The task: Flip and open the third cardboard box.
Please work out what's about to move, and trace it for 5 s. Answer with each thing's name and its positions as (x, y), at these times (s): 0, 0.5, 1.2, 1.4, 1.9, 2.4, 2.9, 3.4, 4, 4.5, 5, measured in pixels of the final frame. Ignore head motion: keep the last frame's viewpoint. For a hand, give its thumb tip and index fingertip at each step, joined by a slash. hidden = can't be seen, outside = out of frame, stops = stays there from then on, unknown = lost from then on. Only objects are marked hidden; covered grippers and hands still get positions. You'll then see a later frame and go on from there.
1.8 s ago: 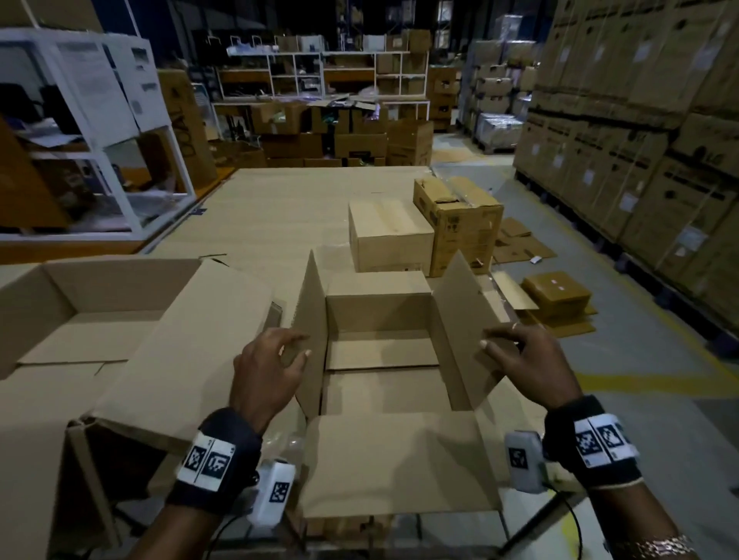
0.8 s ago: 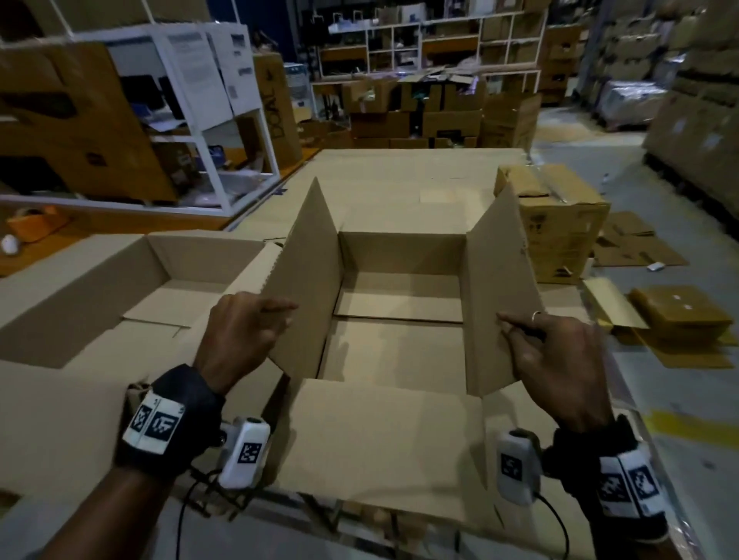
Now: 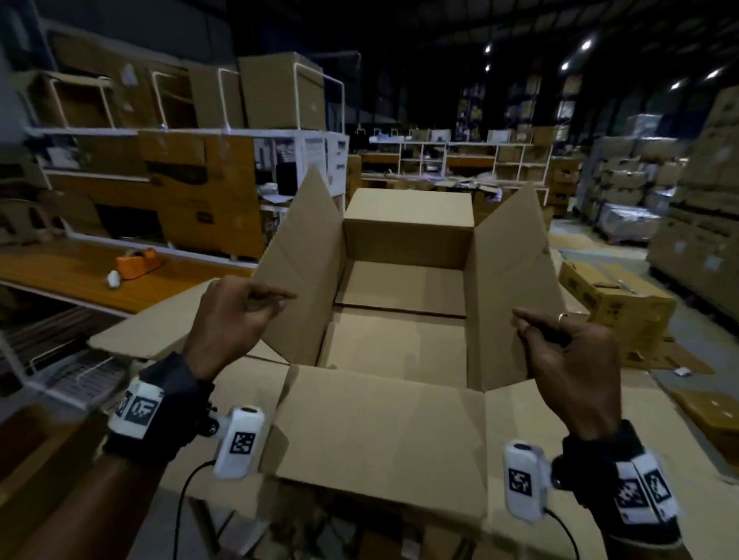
open plain brown cardboard box: (398, 318) (330, 297) (312, 347) (317, 367) (323, 378) (328, 373) (329, 374) (332, 371) (314, 364) (309, 342) (309, 342)
left hand: (285, 301)/(293, 291) (164, 285)/(174, 275) (182, 298)/(192, 295) (189, 309)/(199, 305) (190, 317)/(199, 317) (191, 319)/(194, 317) (184, 332)/(187, 312) (193, 355)/(206, 335) (164, 377)/(198, 363) (169, 374)/(199, 349) (284, 391)/(301, 371)
right hand: (524, 324)/(521, 307) (388, 298)/(387, 282) (324, 319)/(323, 309) (316, 330)/(316, 321) (307, 340)/(305, 331) (317, 342)/(314, 339) (319, 363)/(319, 357) (302, 394)/(329, 365) (213, 390)/(232, 374) (221, 381)/(246, 368) (310, 405)/(331, 380)

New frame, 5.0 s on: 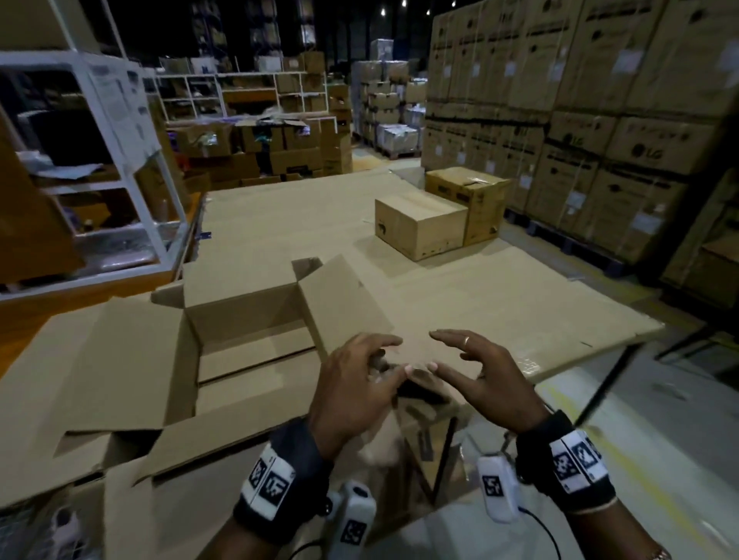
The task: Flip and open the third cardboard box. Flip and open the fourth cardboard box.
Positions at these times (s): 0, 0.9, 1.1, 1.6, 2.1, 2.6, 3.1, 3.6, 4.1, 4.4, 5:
taped tan cardboard box with white labels: (419, 224) (419, 224) (419, 224) (419, 224) (425, 221) (416, 221) (426, 232) (461, 260) (493, 287) (491, 286) (502, 299)
left hand: (411, 367)/(404, 341) (508, 324)/(502, 315) (491, 280)/(485, 275) (466, 222)/(458, 227) (440, 224)/(428, 216) (415, 216)/(410, 213) (425, 221)/(418, 215) (467, 249)/(456, 239) (504, 279)/(486, 269) (510, 283)/(486, 283) (546, 349)/(517, 340)
right hand: (433, 365)/(430, 333) (558, 322)/(554, 301) (545, 276)/(541, 256) (511, 220)/(505, 205) (485, 213)/(479, 204) (449, 214)/(449, 205) (460, 211)/(457, 207) (502, 234)/(497, 228) (546, 273)/(548, 257) (548, 276)/(544, 271) (586, 333)/(593, 325)

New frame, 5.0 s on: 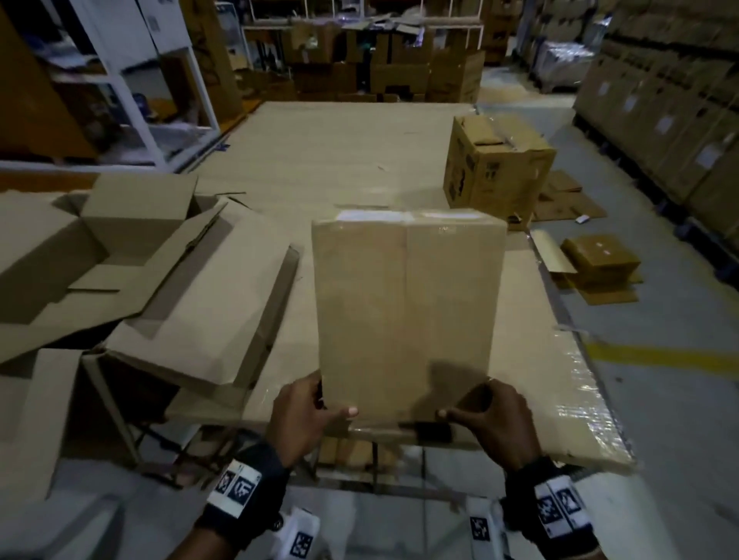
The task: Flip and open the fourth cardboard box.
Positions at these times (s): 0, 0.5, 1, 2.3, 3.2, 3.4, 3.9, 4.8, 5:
taped tan cardboard box with white labels: (406, 318) (406, 304) (397, 285) (399, 323) (373, 322) (394, 329) (399, 322) stops
left hand: (356, 410)/(343, 380) (363, 375)/(349, 357) (344, 233)/(340, 243) (343, 388)/(341, 375) (349, 297)/(363, 289) (398, 263)/(417, 256) (444, 288)/(464, 283) (453, 278)/(459, 278) (453, 268)/(462, 264)
right hand: (441, 417)/(464, 410) (436, 379)/(456, 374) (461, 243)/(470, 267) (446, 390)/(456, 386) (401, 351)/(412, 322) (437, 327)/(455, 297) (477, 331)/(474, 315) (469, 308)/(460, 286) (469, 311)/(461, 282)

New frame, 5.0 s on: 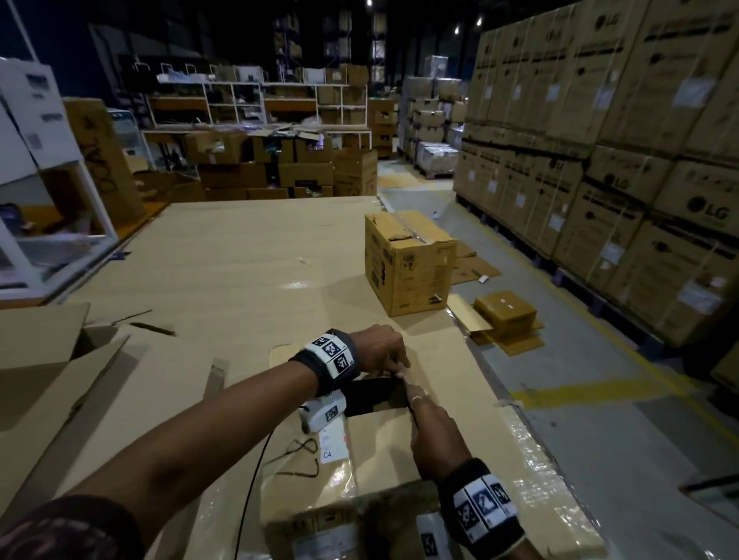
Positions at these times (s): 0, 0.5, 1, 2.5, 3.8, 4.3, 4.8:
taped tan cardboard box with white labels: (352, 445) (346, 442) (338, 435) (351, 422) (330, 460) (335, 448) (335, 442)
left hand: (395, 370)/(402, 363) (329, 457)/(309, 405) (314, 501)/(293, 430) (275, 445)/(257, 414) (341, 557)/(343, 536) (343, 504)/(340, 487) (331, 503)/(326, 503)
right hand: (421, 418)/(406, 386) (364, 450)/(360, 440) (330, 436)/(315, 404) (283, 402)/(276, 396) (407, 549)/(389, 528) (366, 502)/(357, 475) (391, 481)/(379, 466)

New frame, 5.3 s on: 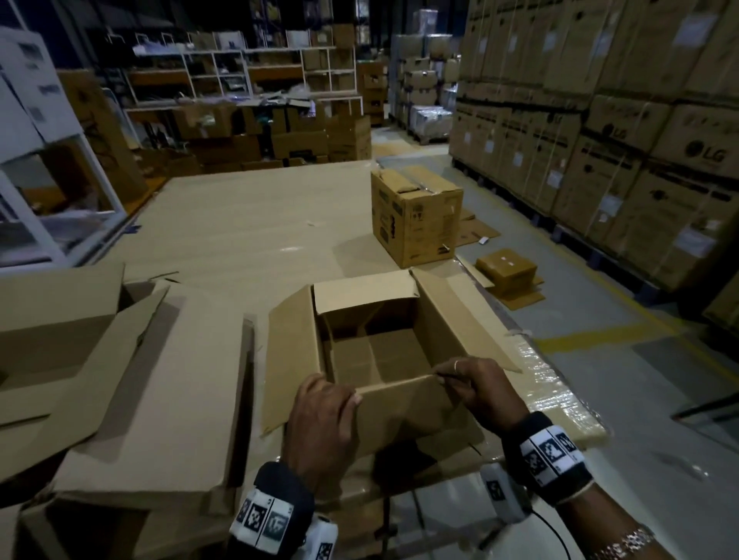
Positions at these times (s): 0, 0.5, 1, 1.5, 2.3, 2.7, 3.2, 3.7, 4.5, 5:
taped tan cardboard box with white labels: (375, 358) (383, 361) (371, 344) (369, 337) (368, 346) (379, 351) (384, 347) (383, 355) (393, 346) (400, 338)
left hand: (355, 397)/(359, 402) (372, 320)/(367, 308) (356, 319)/(350, 289) (350, 285)/(347, 279) (340, 283)/(341, 284) (337, 278)/(334, 292) (344, 350)/(322, 325) (329, 405)/(300, 381) (311, 335)/(300, 316) (356, 310)/(328, 312)
right hand: (440, 378)/(429, 377) (392, 299)/(386, 295) (378, 304)/(367, 283) (368, 268)/(355, 253) (375, 276)/(378, 275) (380, 286)/(378, 281) (424, 328)/(427, 305) (460, 382)/(466, 356) (476, 301)/(480, 286) (450, 298)/(454, 280)

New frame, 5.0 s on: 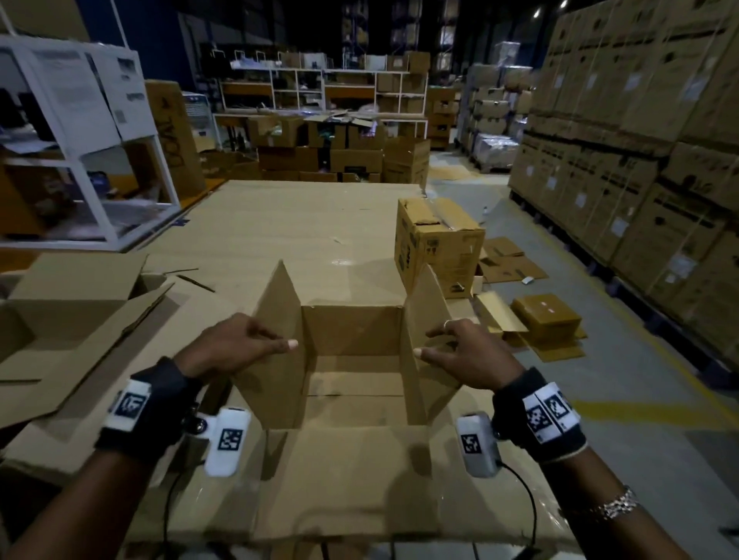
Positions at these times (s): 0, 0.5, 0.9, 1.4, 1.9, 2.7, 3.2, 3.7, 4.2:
taped tan cardboard box with white labels: (352, 381) (358, 379) (320, 364) (116, 364) outside outside outside outside outside
left hand: (304, 346)/(288, 340) (268, 378)/(265, 333) (226, 370)/(218, 312) outside outside outside outside outside outside
right hand: (415, 349)/(429, 329) (437, 355)/(437, 329) (411, 342)/(408, 311) (269, 332)/(272, 276) outside outside outside outside outside/(38, 312)

